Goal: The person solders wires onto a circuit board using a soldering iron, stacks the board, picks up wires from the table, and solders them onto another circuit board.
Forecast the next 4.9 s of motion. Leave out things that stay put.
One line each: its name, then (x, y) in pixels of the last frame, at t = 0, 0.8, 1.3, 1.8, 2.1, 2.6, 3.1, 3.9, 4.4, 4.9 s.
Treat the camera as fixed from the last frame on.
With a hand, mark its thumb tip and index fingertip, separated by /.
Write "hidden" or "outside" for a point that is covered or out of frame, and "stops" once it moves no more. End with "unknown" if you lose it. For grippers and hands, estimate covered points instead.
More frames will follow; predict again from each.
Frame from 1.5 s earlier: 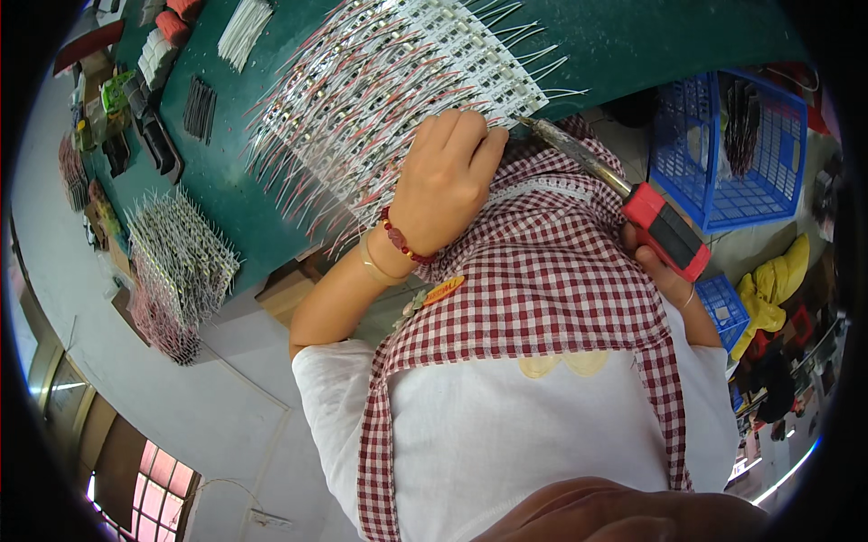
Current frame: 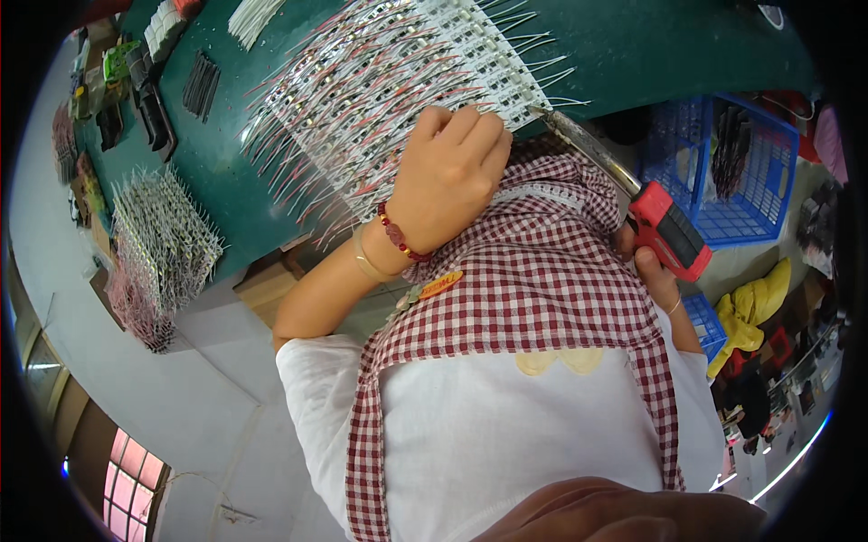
red soldering gun: (656, 217) (713, 161) (745, 142) (770, 119) (752, 93) (763, 90) (773, 149) (812, 170) (690, 65) (676, 29)
white circuit board with red and white wires: (400, 99) (400, 92) (404, 86) (108, 216) (98, 270) (158, 231) stops
white circuit board with white wires: hidden hidden hidden hidden hidden hidden hidden (508, 63) (503, 59) (492, 32)
left hand: (489, 151)/(508, 136) (206, 86)/(199, 86) (464, 160)/(483, 105) (112, 343)/(89, 332) (122, 312)/(106, 308) (136, 272)/(115, 275) unknown
right hand: (627, 252)/(620, 233) (697, 201)/(676, 151) (728, 179)/(699, 122) (757, 142)/(718, 81) (744, 125)/(701, 69) (757, 117)/(716, 60) (763, 171)/(741, 119) (796, 200)/(771, 120) (681, 87)/(646, 53) (676, 59)/(633, 31)

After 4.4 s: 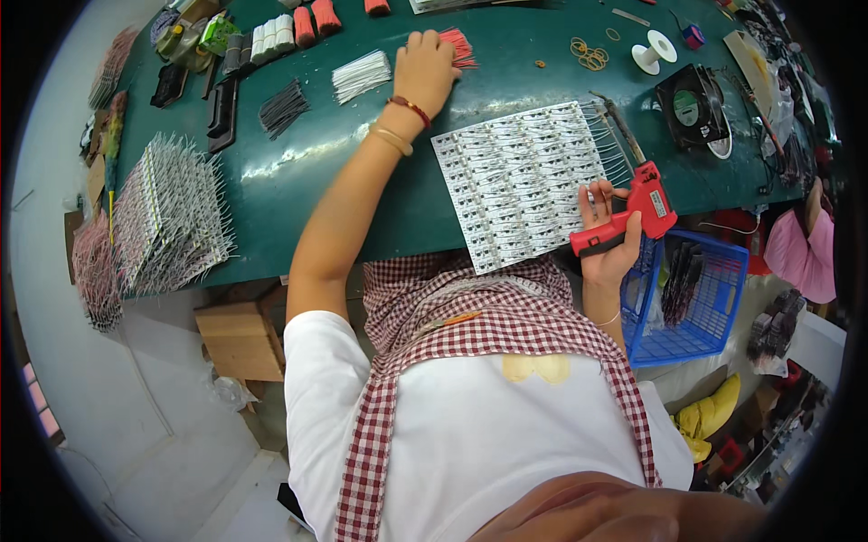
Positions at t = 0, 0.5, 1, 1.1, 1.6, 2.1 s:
red soldering gun: (647, 198) (641, 172) (643, 175) (643, 174) (637, 173) (551, 174)
white circuit board with white wires: (522, 183) (521, 162) (518, 166) stops
small bunch of red wires: hidden (452, 66) (429, 76) (423, 96) (421, 138) (433, 140)
left hand: (456, 71)/(450, 60) (455, 75)/(455, 69) (427, 73)/(435, 76) (420, 91)/(431, 97) (410, 142)/(420, 132) (412, 148)/(432, 129)
right hand: (638, 214)/(617, 191) (637, 194)/(612, 174) (639, 199)/(613, 181) (639, 198)/(612, 180) (634, 194)/(604, 179) (531, 207)/(534, 209)

